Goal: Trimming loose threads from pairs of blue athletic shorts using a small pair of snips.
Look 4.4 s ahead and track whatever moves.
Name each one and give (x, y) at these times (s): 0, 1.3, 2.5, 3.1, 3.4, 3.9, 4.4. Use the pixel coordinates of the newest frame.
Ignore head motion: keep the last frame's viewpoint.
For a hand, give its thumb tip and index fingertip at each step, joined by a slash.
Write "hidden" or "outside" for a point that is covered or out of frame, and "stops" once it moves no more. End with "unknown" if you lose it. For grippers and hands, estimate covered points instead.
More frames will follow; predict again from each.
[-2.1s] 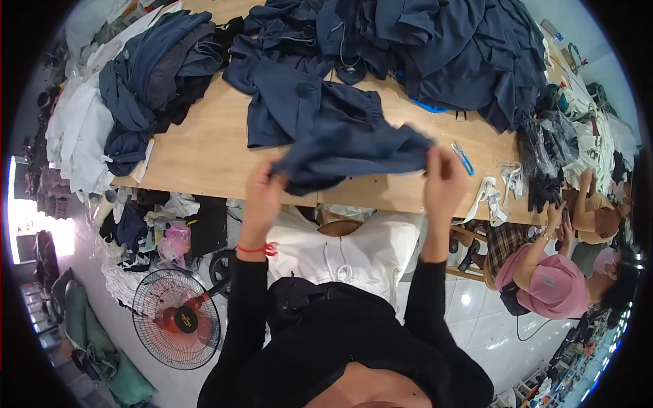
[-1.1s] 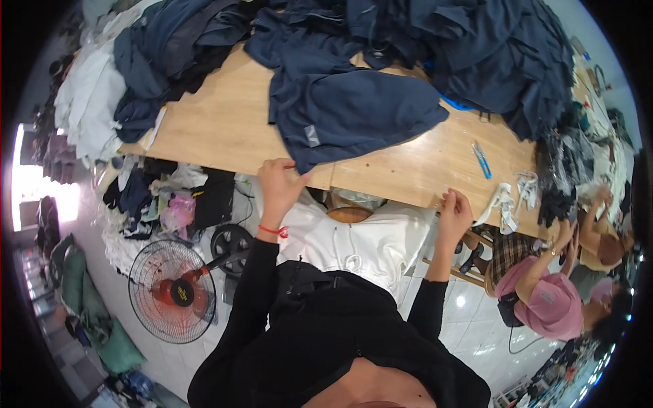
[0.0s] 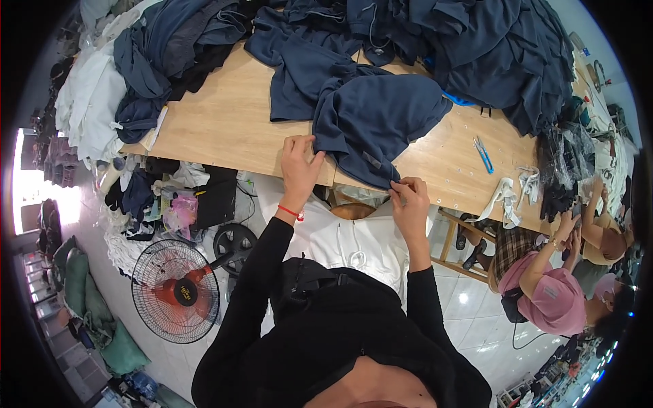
navy blue athletic shorts: (377, 122) (380, 147) (380, 128) (389, 129) stops
small blue thread snips: (484, 155) (484, 155) (484, 155) (482, 151) (474, 161) (393, 198) (388, 187)
left hand: (322, 153)/(313, 139) (284, 146)/(289, 134) (303, 147)/(306, 128) (352, 164)/(349, 125) (348, 172)/(346, 129) stops
right hand: (393, 192)/(395, 183) (460, 195)/(454, 192) (448, 187)/(454, 169) (474, 166)/(485, 158) (477, 170)/(479, 163) (374, 202)/(392, 192) (374, 189)/(394, 185)

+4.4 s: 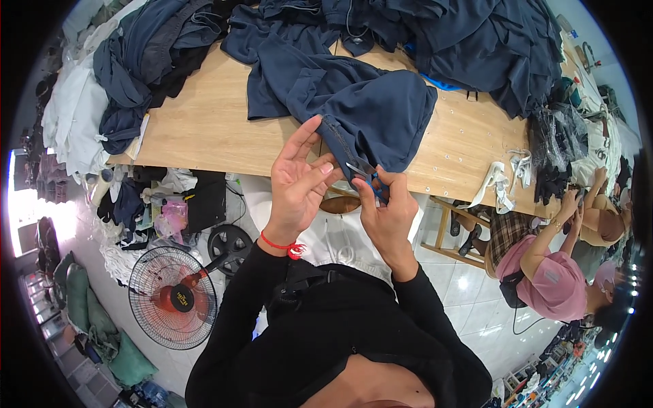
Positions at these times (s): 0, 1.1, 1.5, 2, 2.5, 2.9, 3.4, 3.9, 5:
small blue thread snips: (369, 178) (408, 173) (374, 175) (371, 172) (369, 173) (369, 173) (375, 172) (362, 176) (360, 178)
left hand: (328, 165)/(319, 118) (334, 172)/(324, 124) (339, 177)/(330, 127) (337, 176)/(329, 128) (333, 172)/(326, 125) (332, 172)/(326, 126) (319, 154)/(319, 133) (324, 160)/(322, 141) (322, 159)/(323, 142)
right hand: (356, 181)/(377, 176) (384, 161)/(383, 163) (361, 175)/(374, 168) (362, 174)/(376, 169) (358, 178)/(376, 167) (359, 176)/(375, 168) (364, 181)/(378, 174) (349, 177)/(363, 172) (348, 182)/(358, 174)

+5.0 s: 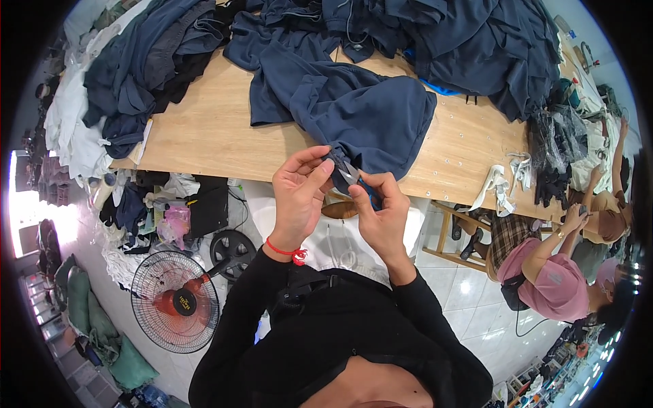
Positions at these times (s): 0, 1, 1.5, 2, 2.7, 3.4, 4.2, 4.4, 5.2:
small blue thread snips: (361, 183) (362, 184) (362, 180) (361, 179) (409, 166) (452, 154) (453, 159) stops
left hand: (324, 164)/(325, 148) (330, 168)/(327, 150) (334, 170)/(330, 153) (335, 173)/(323, 158) (334, 178)/(326, 144) (317, 207)/(337, 135) (318, 170)/(320, 144) (319, 166)/(326, 138) (343, 186)/(323, 156)
right hand: (349, 187)/(360, 179) (353, 185)/(363, 180) (351, 184)/(363, 177) (354, 185)/(363, 182) (402, 164)/(408, 160) (446, 157)/(458, 147) (406, 199)/(408, 198) (401, 196)/(400, 196) (367, 171)/(370, 171)

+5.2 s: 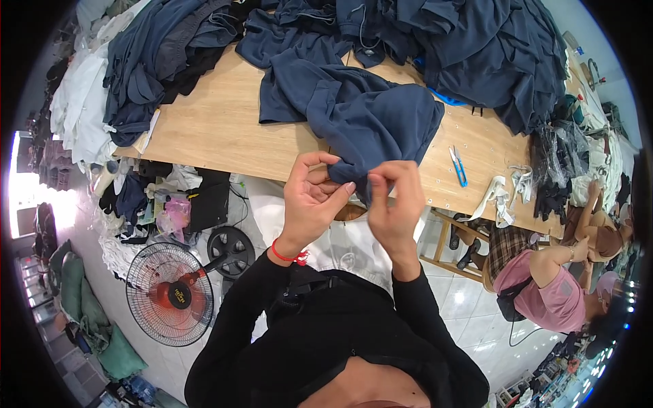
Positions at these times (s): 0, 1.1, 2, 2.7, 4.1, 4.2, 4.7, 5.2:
small blue thread snips: (458, 167) (458, 167) (458, 167) (452, 165) (369, 184) stops
left hand: (349, 186)/(332, 156) (347, 187)/(330, 166) (347, 177)/(348, 158) (320, 164)/(319, 144) (333, 174)/(334, 152) (333, 174)/(334, 152) (336, 174)/(336, 152) (328, 171)/(333, 150)
right hand: (374, 173)/(377, 174) (373, 180)/(380, 179) (368, 173)/(375, 172) (453, 176)/(462, 170) (362, 190)/(381, 184) stops

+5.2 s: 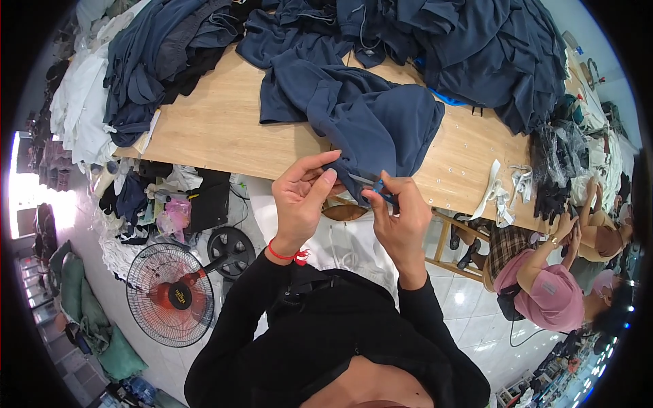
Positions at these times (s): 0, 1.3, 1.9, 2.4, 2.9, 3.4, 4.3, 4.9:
navy blue athletic shorts: (374, 124) (365, 137) (367, 136) (369, 141) (366, 135) (367, 135) (374, 130) (369, 129)
small blue thread snips: (373, 186) (471, 165) stops
left hand: (330, 172)/(334, 151) (310, 166)/(302, 176) (276, 171)/(272, 170) (303, 179)/(304, 168) (286, 178)/(288, 146) (284, 181)/(284, 149) (312, 186)/(305, 182) outside
right hand: (365, 192)/(384, 182) (326, 210)/(348, 194) (408, 184)/(415, 179) (408, 200)/(421, 196) (411, 188)/(422, 170) (413, 202)/(429, 171) (445, 178)/(453, 170) (410, 169)/(425, 154)

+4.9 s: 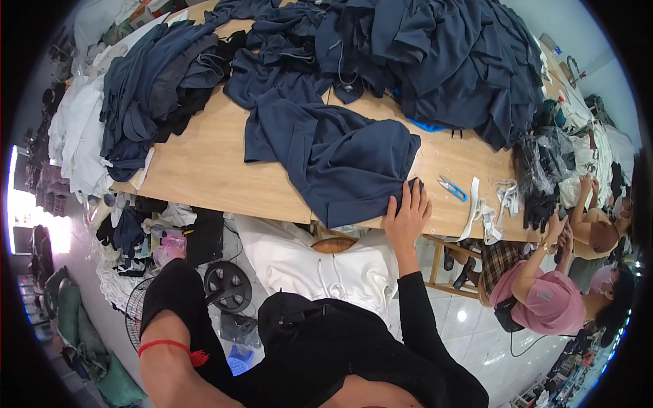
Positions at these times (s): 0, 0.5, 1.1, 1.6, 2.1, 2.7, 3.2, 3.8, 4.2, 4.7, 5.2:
navy blue athletic shorts: (350, 165) (350, 165) (350, 165) (350, 165) (350, 165) (350, 165) (352, 157) (365, 144) (362, 155) (353, 171) (348, 183)
left hand: outside outside outside outside outside outside outside (252, 219)/(251, 216) (281, 173)/(277, 169) (273, 208)/(271, 201) (261, 211)/(266, 196)
right hand: (394, 198)/(408, 183) (395, 199)/(408, 183) (394, 199)/(408, 183) (396, 200)/(409, 184) (395, 200)/(409, 185) (395, 200)/(409, 184) (378, 189)/(403, 168) (373, 191)/(377, 187) (363, 187)/(358, 180) (366, 237)/(373, 231) (410, 226)/(398, 218)

